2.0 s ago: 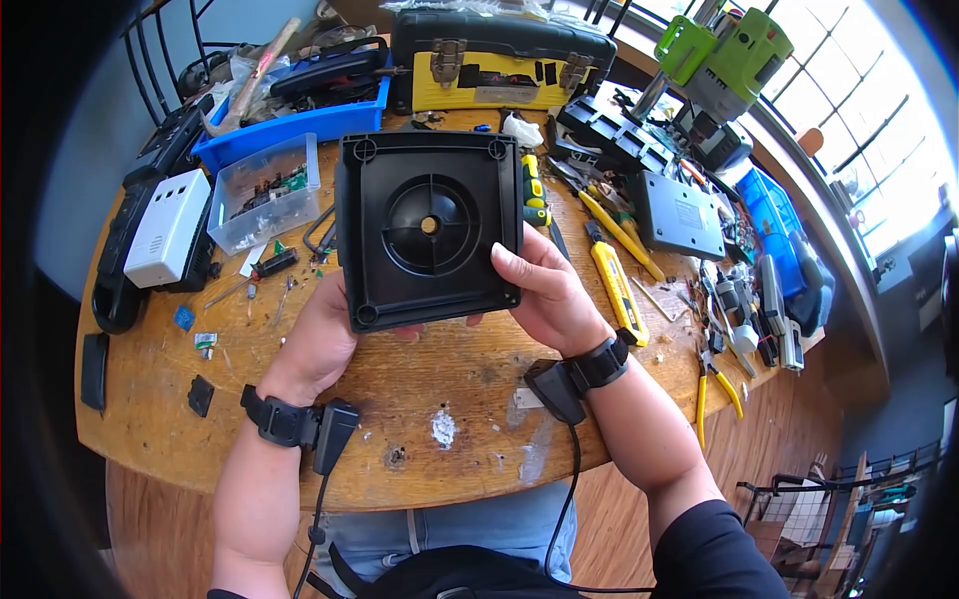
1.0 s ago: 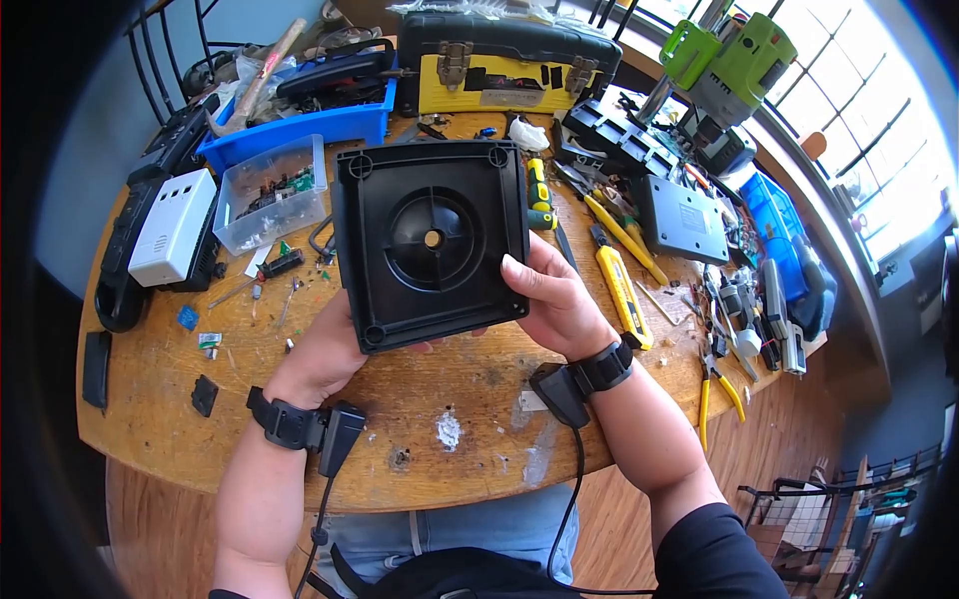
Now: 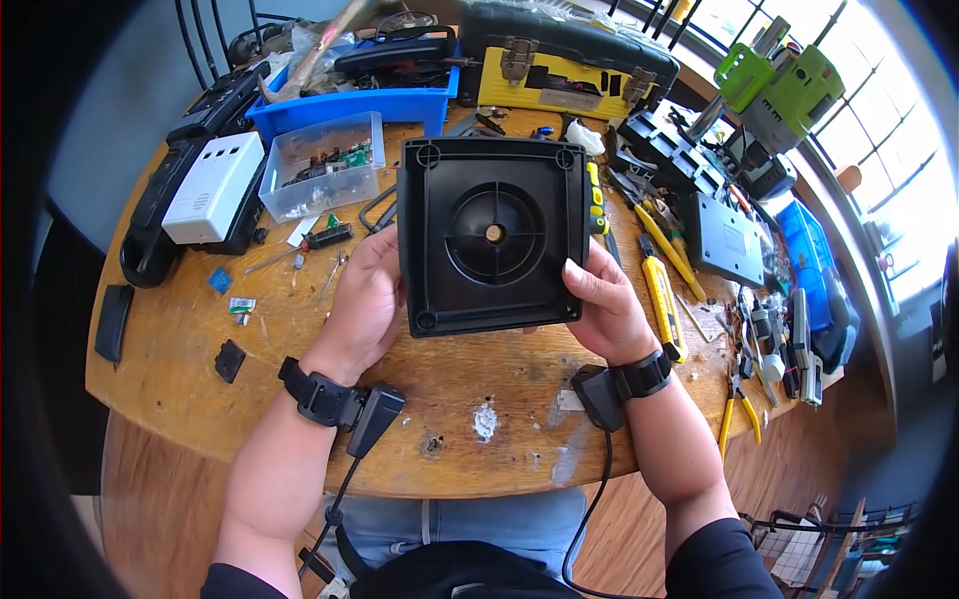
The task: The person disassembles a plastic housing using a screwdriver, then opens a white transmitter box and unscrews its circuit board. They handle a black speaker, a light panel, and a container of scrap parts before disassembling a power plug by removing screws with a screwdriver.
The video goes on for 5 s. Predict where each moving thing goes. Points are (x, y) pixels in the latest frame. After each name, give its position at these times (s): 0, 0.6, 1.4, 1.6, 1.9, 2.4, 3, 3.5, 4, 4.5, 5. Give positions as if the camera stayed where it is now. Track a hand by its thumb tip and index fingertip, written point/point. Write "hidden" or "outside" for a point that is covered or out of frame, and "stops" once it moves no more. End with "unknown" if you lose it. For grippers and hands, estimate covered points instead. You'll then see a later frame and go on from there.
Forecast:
black square plastic swivel base: (493, 234) (494, 232) (458, 202) (458, 207) (464, 206) (491, 175) (534, 196) (585, 265) (572, 288) (546, 328) (520, 304)
left hand: (413, 235)/(439, 227) (409, 231)/(439, 220) (384, 230)/(402, 213) (377, 227)/(401, 215) (379, 226)/(403, 213) (432, 253)/(444, 224) (464, 297)/(477, 224) (463, 321)/(485, 260) (455, 319)/(478, 251) (439, 313)/(480, 238) (439, 282)/(466, 230)
right hand: (569, 267)/(538, 228) (563, 271)/(535, 229) (582, 235)/(540, 243) (567, 250)/(533, 273) (562, 258)/(532, 276) (572, 259)/(535, 267) (568, 262)/(532, 258) (575, 265)/(539, 253) (570, 279)/(538, 266) (565, 262)/(536, 252) (569, 270)/(560, 237)

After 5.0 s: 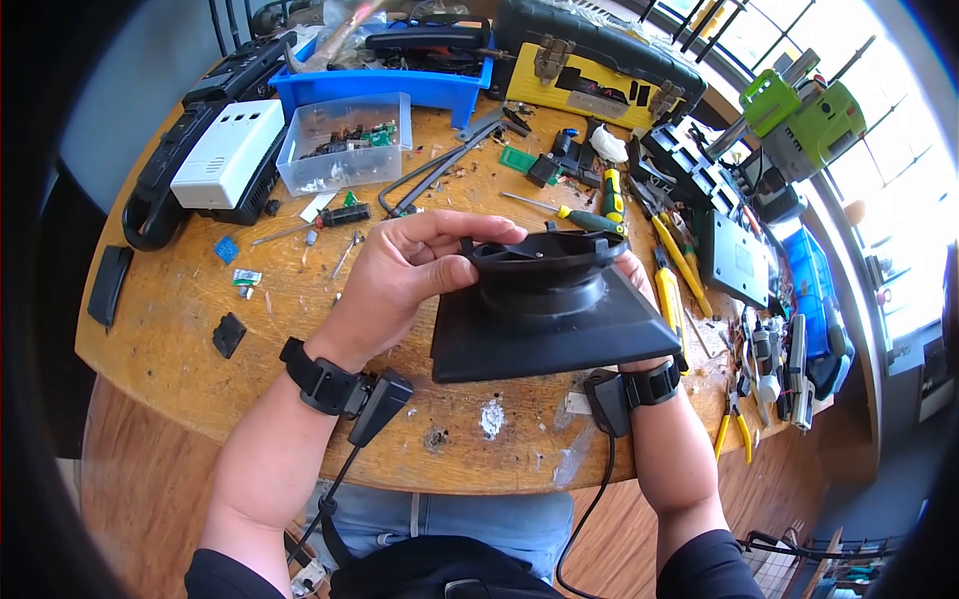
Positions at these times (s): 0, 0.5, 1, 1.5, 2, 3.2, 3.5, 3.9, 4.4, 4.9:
black square plastic swivel base: (547, 302) (523, 278) (509, 311) (521, 320) (517, 311) stops
left hand: (476, 272)/(502, 222) (462, 236)/(485, 213) (464, 230)/(490, 207) (433, 190)/(471, 194) (463, 223)/(491, 220) (468, 238)/(498, 228) (464, 240)/(497, 232) (465, 239)/(498, 228) (469, 240)/(500, 234) (468, 240)/(497, 223)
right hand: (595, 274)/(588, 241) (586, 277)/(578, 230) (581, 302)/(590, 273) (594, 301)/(607, 282) stops

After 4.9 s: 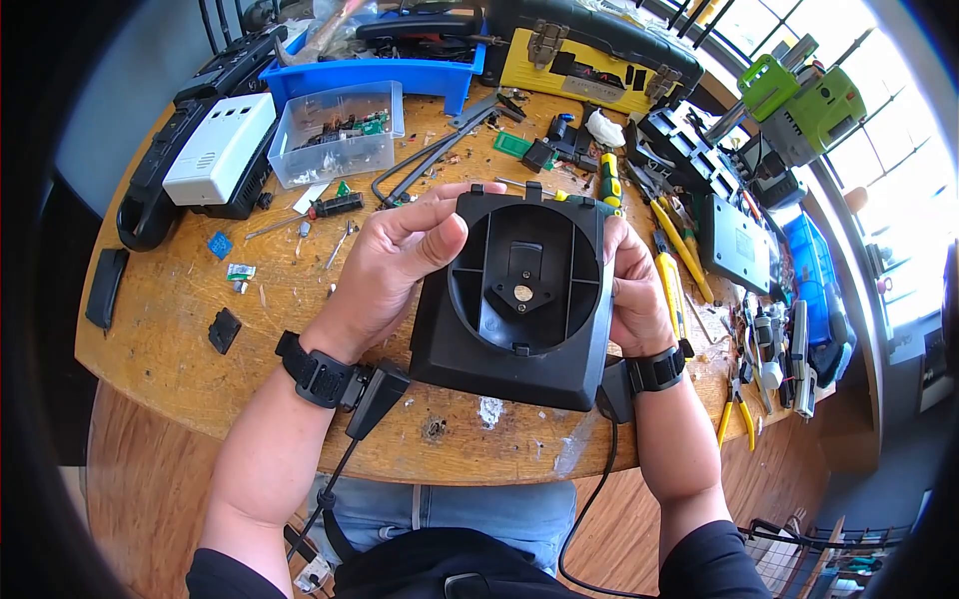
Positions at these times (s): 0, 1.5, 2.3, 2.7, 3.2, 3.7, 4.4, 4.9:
black square plastic swivel base: (517, 295) (513, 294) (520, 293) (527, 285) (528, 280) (526, 281) (527, 270) (526, 271)
left hand: (459, 223)/(491, 207) (449, 216)/(483, 205) (457, 209)/(480, 182) (448, 213)/(469, 181) (452, 220)/(465, 175) (454, 220)/(472, 177) (463, 222)/(464, 174) (460, 223)/(465, 172)

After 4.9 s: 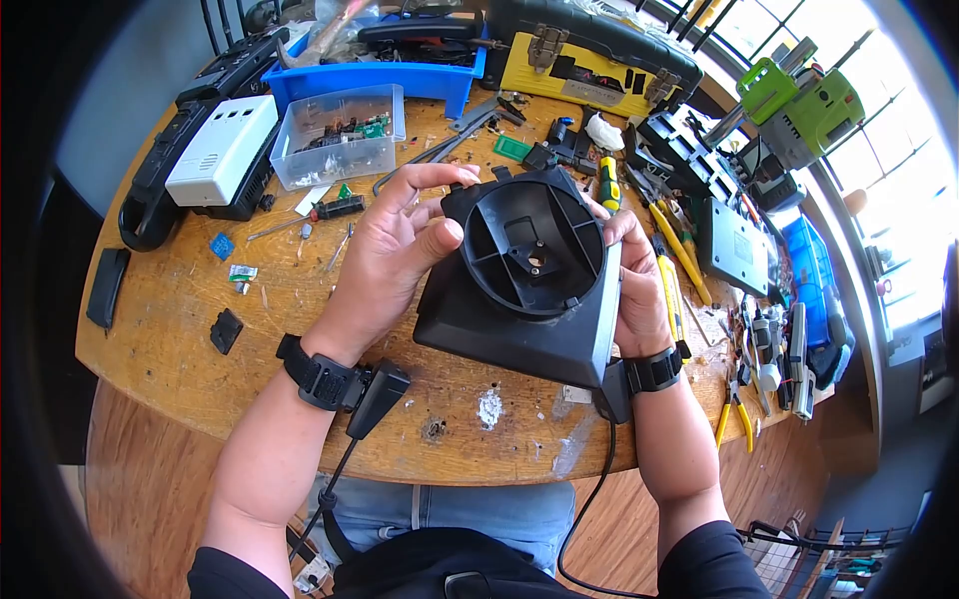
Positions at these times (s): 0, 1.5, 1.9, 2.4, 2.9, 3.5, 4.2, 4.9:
black square plastic swivel base: (526, 274) (519, 349) (519, 346) (522, 328) (519, 326) (540, 318) (551, 163) (556, 169)
left hand: (461, 227)/(465, 176) (493, 260)/(497, 256) (494, 259)/(502, 253) (479, 235)/(486, 238) (471, 220)/(474, 217) (470, 219)/(471, 230) (491, 239)/(496, 261) (450, 197)/(477, 237)
right hand: (591, 264)/(612, 239) (575, 303)/(588, 289) (576, 300)/(589, 286) (584, 285)/(598, 270) (592, 295)/(595, 273) (596, 272)/(595, 247) (618, 223)/(581, 217) (636, 203)/(598, 218)

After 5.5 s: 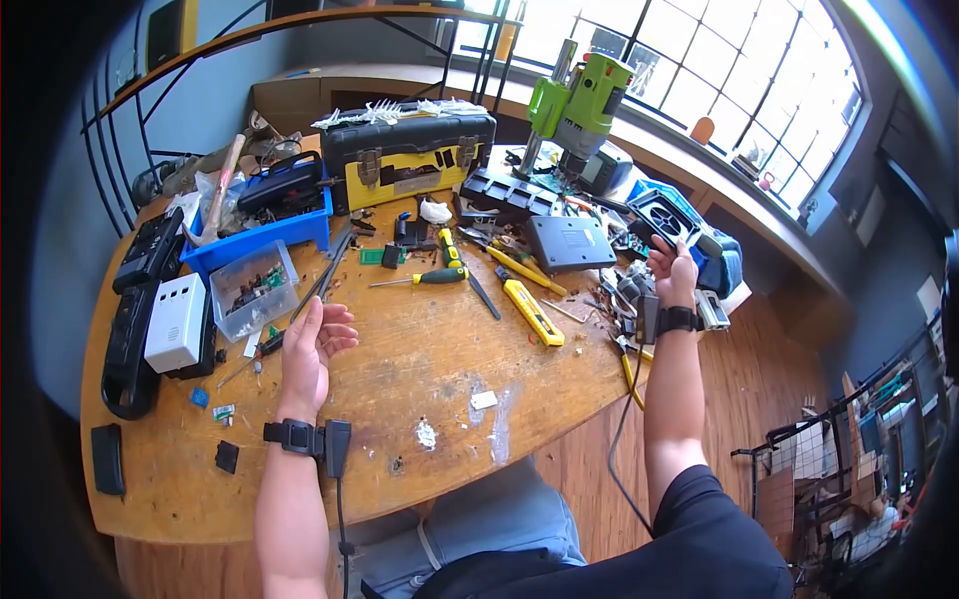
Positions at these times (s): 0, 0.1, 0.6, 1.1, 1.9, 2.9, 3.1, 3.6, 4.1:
black square plastic swivel base: (664, 219) (666, 225) (641, 231) (630, 229) stops
white transmitter box with circuit board: (177, 322) (177, 322) (177, 322) (177, 322) (177, 322) (177, 322) (177, 322) (181, 312) (165, 254)
left hand: (312, 300)/(341, 312) (312, 299)/(339, 311) (308, 299)/(335, 309) (311, 299)/(336, 309) (305, 300)/(335, 310) (293, 303)/(318, 307) (243, 291)/(254, 288) (202, 334)/(151, 291) (161, 281)/(164, 261)
right hand: (680, 238)/(667, 237) (680, 240)/(667, 237) (659, 235)/(647, 235) (663, 246)/(644, 248) (604, 247)/(589, 263) (485, 235)/(453, 235) (492, 237)/(457, 233) (485, 237)/(446, 234) unknown

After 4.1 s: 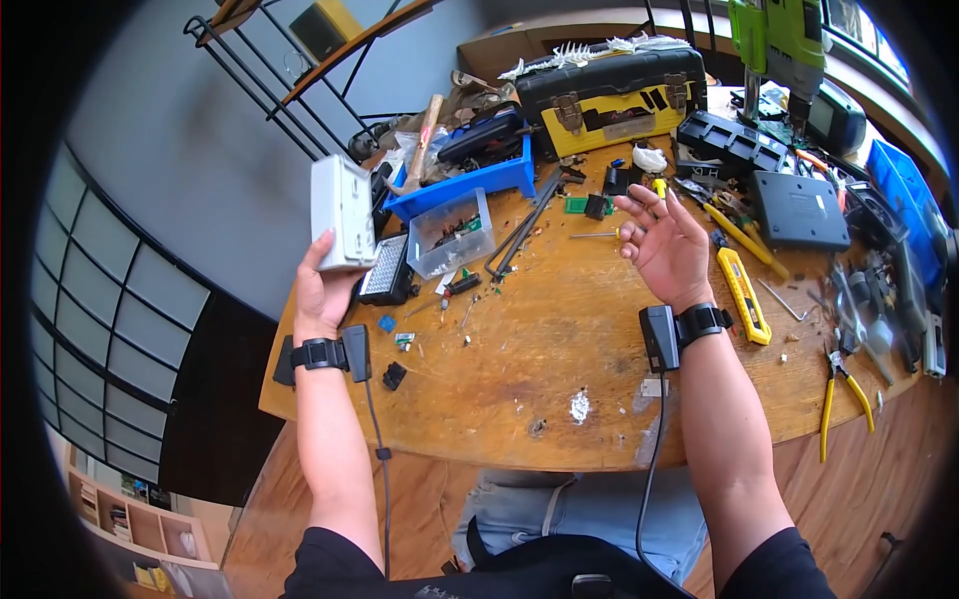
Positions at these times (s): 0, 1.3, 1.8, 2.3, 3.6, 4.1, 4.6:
white transmitter box with circuit board: (339, 213) (559, 255) (561, 233) (575, 244) (508, 213) (518, 250) (537, 270)
white plastic back cover plate: (355, 213) (574, 262) (574, 242) hidden (619, 231) (607, 255) (609, 285)
left hand: (328, 236)/(341, 217) (496, 253)/(565, 250) (524, 277)/(539, 233) (564, 306)/(546, 229) (451, 247)/(522, 221) (465, 300)/(554, 244) (471, 263)/(564, 247)

